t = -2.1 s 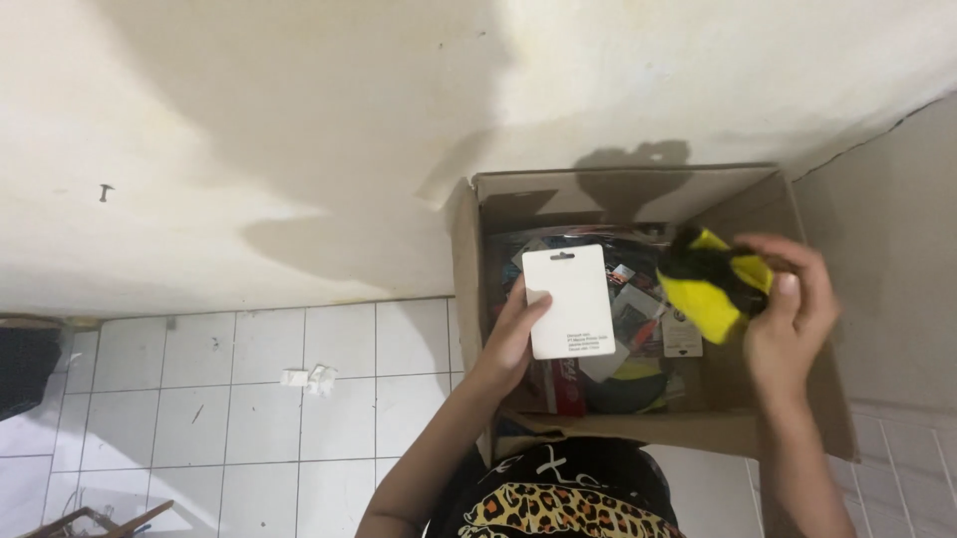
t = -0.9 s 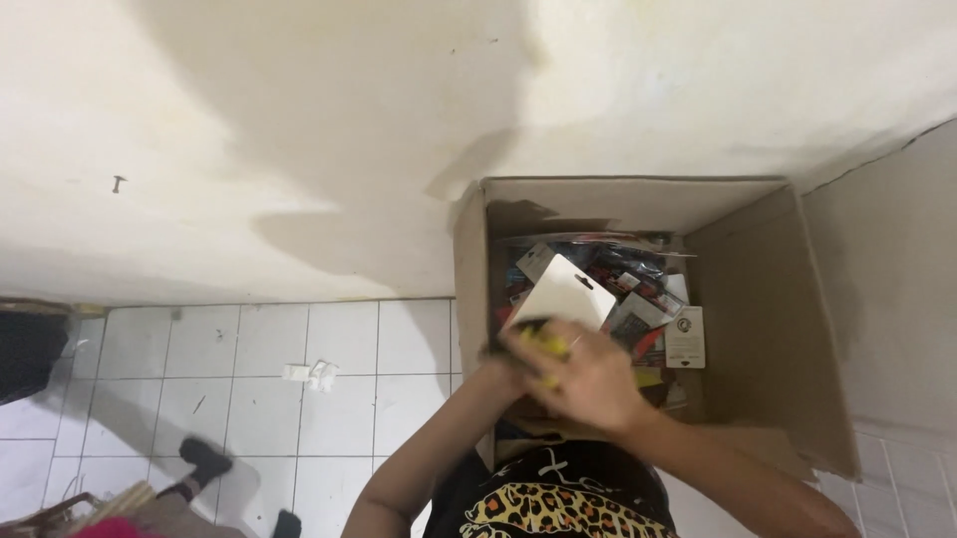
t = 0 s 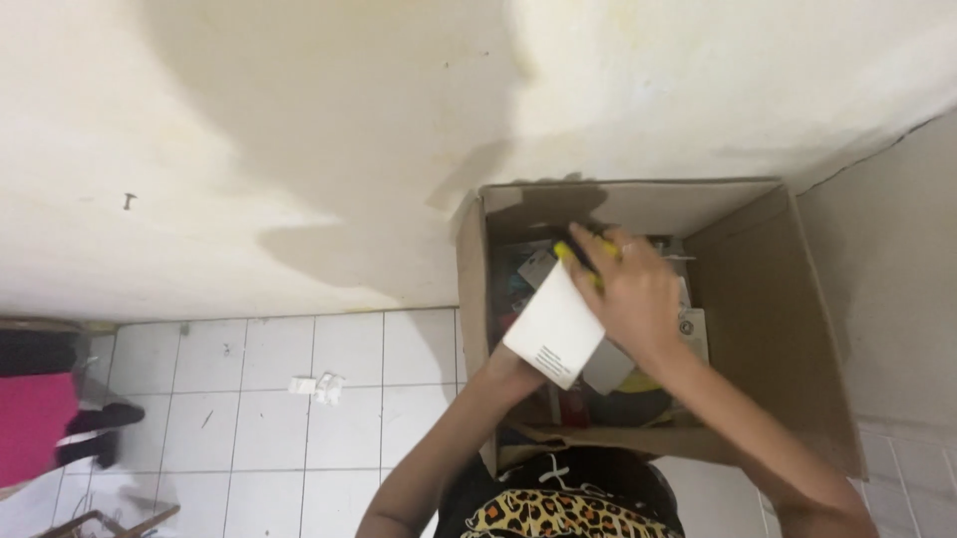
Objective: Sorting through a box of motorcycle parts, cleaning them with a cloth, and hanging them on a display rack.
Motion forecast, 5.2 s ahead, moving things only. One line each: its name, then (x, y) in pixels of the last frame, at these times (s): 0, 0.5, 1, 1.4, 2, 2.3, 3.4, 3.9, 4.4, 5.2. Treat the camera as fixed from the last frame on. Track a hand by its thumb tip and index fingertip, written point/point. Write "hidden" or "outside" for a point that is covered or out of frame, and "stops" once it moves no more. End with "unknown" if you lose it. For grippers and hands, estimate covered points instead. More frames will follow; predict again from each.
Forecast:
red and black blister pack with white back: (559, 324) (562, 311) (558, 318) (560, 318) (572, 313) (578, 309) (552, 291) (561, 290) (543, 328) (549, 324)
yellow and black cloth: (585, 256) (550, 372) (615, 282) (599, 291) (594, 252) (591, 250) (569, 314) (635, 322) (600, 326) (550, 356)
left hand: (531, 298)/(566, 293) (536, 300)/(566, 289) (541, 303)/(564, 287) (548, 306)/(567, 286) (548, 320)/(561, 290) (560, 323)/(568, 288) (542, 302)/(556, 275) (520, 284)/(532, 268) (514, 292)/(541, 249) (505, 292)/(562, 261)
right hand: (564, 282)/(553, 244) (560, 384)/(541, 354) (588, 311)/(592, 275) (575, 314)/(575, 276) (578, 269)/(578, 232) (571, 278)/(571, 241) (586, 305)/(595, 260) (607, 324)/(636, 280) (586, 323)/(596, 286) (536, 358)/(537, 330)

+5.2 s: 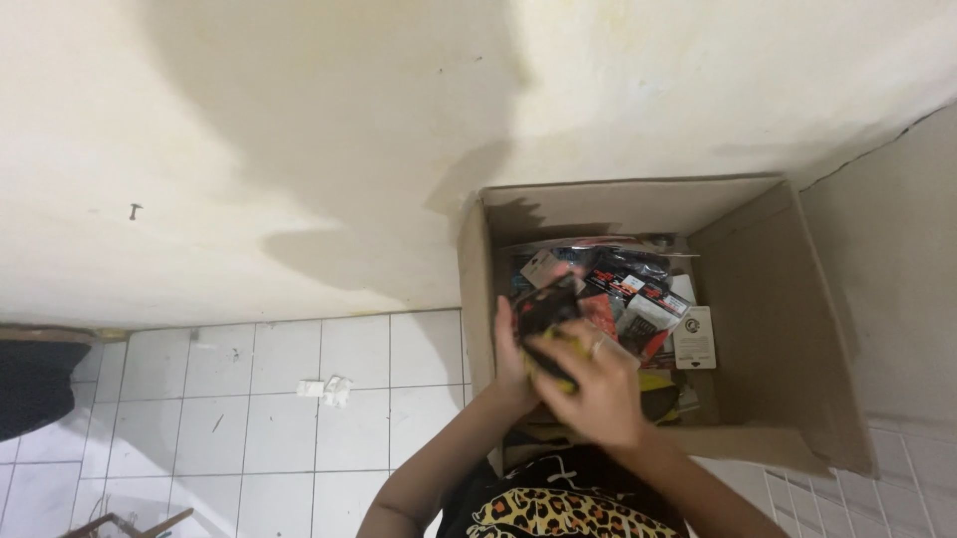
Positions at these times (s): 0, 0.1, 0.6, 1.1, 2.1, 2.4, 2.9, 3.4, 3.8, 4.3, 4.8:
red and black blister pack with white back: (552, 329) (557, 345) (569, 348) (566, 355) (566, 349) (568, 354) (574, 350) (560, 344) (558, 340) (531, 325) (547, 327)
yellow and black cloth: (553, 360) (560, 334) (595, 288) (572, 329) (625, 312) (598, 313) (587, 313) (578, 349) (590, 362) (594, 368) (571, 321)
left hand: (507, 298)/(564, 265) (509, 296)/(570, 282) (521, 292)/(579, 302) (532, 297)/(552, 300) (545, 270)/(578, 285) (544, 282)/(568, 296) (549, 285)/(573, 303) (507, 276)/(570, 280) (503, 280)/(564, 269) (475, 295)/(530, 256) (499, 296)/(536, 268)
right hand: (540, 363)/(540, 335) (557, 322)/(555, 298) (587, 304)/(580, 279) (563, 327)/(561, 304) (621, 344)/(618, 289) (607, 348)/(602, 300) (600, 336)/(606, 291) (587, 381)/(562, 333) (604, 389)/(574, 338) (591, 395)/(587, 345) (563, 323)/(571, 292)

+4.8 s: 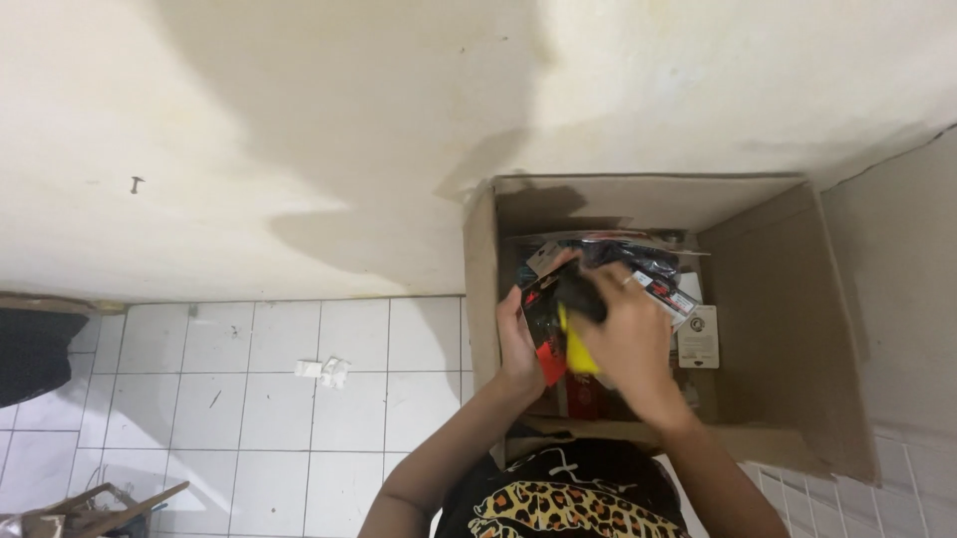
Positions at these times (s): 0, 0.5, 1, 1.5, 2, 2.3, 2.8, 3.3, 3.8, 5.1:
red and black blister pack with white back: (556, 320) (558, 333) (555, 331) (556, 334) (541, 320) (553, 323) (559, 334) (573, 340) (563, 342) (555, 330)
yellow and black cloth: (580, 315) (552, 304) (535, 309) (570, 294) (589, 357) (575, 358) (556, 333) (572, 304) (583, 350) (672, 319)
left hand: (508, 287)/(547, 260) (510, 291)/(555, 281) (507, 291)/(555, 275) (520, 284)/(558, 278) (481, 283)/(530, 243) (501, 275)/(555, 248) (509, 273)/(576, 265) (551, 298)/(577, 285) (528, 279)/(589, 275) (495, 279)/(563, 277)
right hand: (572, 317)/(581, 285) (548, 324)/(558, 275) (533, 323)/(538, 284) (556, 302)/(565, 264) (580, 354)/(587, 332) (565, 348)/(570, 316) (555, 338)/(562, 305) (564, 322)/(571, 287) (573, 343)/(583, 329) (705, 291)/(718, 282)

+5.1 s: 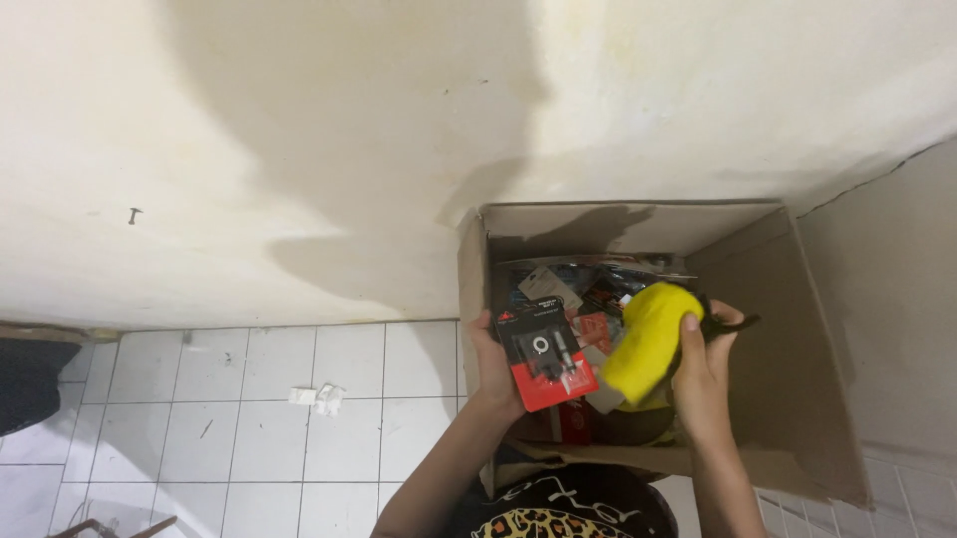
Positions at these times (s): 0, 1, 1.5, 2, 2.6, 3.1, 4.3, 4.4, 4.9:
red and black blister pack with white back: (544, 353) (552, 346) (557, 352) (556, 358) (555, 368) (534, 338) (547, 339) (545, 326) (555, 313)
yellow and black cloth: (655, 341) (565, 316) (551, 341) (593, 314) (607, 380) (586, 407) (573, 337) (590, 317) (582, 299)
left hand: (484, 303)/(551, 300) (504, 304)/(551, 299) (541, 339)/(562, 307) (512, 311)/(559, 306) (526, 313)/(574, 311) (481, 303)/(524, 273) (508, 274)/(578, 281) (498, 259)/(577, 268) (515, 241)/(576, 244)
right hand: (685, 314)/(699, 304) (562, 335)/(541, 299) (535, 356)/(513, 319) (569, 338)/(565, 301) (604, 396)/(581, 382) (575, 421)/(556, 378) (570, 324)/(570, 295) (586, 310)/(588, 289) (572, 290)/(578, 285)

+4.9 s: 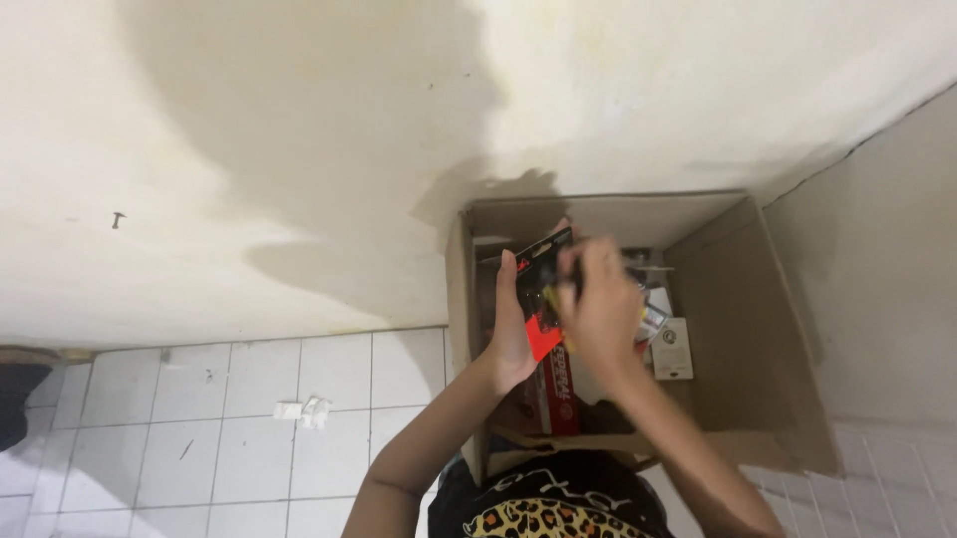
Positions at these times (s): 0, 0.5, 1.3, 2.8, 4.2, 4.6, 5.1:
red and black blister pack with white back: (544, 294) (559, 319) (565, 305) (499, 308) (573, 359) (580, 314) (570, 320)
yellow and black cloth: (570, 284) (599, 283) (620, 292) (583, 331) (641, 324) (643, 297) (627, 325)
left hand: (504, 224)/(562, 230) (525, 257)/(582, 266) (582, 278)/(565, 334) (485, 274)/(498, 321) (564, 334)/(552, 331) (581, 302)/(574, 294) (569, 324)/(564, 296)
right hand: (560, 275)/(565, 270) (551, 264)/(553, 249) (634, 257)/(611, 252) (563, 308)/(567, 300) (604, 329)/(609, 293) (660, 279)/(647, 302) (629, 308)/(633, 288)

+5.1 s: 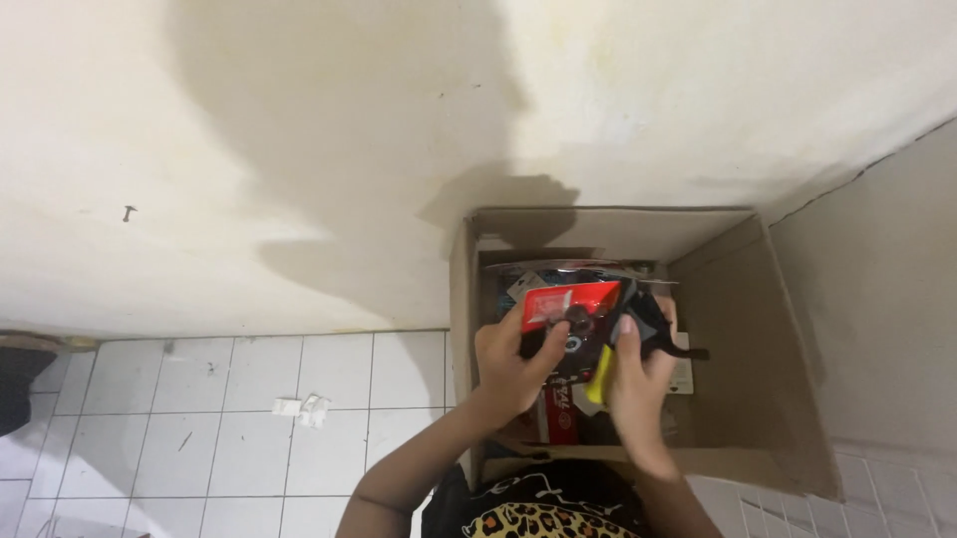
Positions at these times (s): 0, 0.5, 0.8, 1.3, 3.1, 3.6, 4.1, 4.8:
red and black blister pack with white back: (570, 332) (543, 342) (533, 324) (549, 310) (665, 534) outside outside outside
yellow and black cloth: (628, 338) (668, 344) (573, 383) (622, 380) (647, 394) stops
left hand: (569, 335)/(565, 307) (526, 319)/(526, 318) (489, 291)/(515, 301) (494, 278)/(505, 279) unknown
right hand: (630, 321)/(635, 301) (662, 326)/(684, 307) (555, 368)/(566, 351) (590, 365)/(605, 346) outside outside outside outside

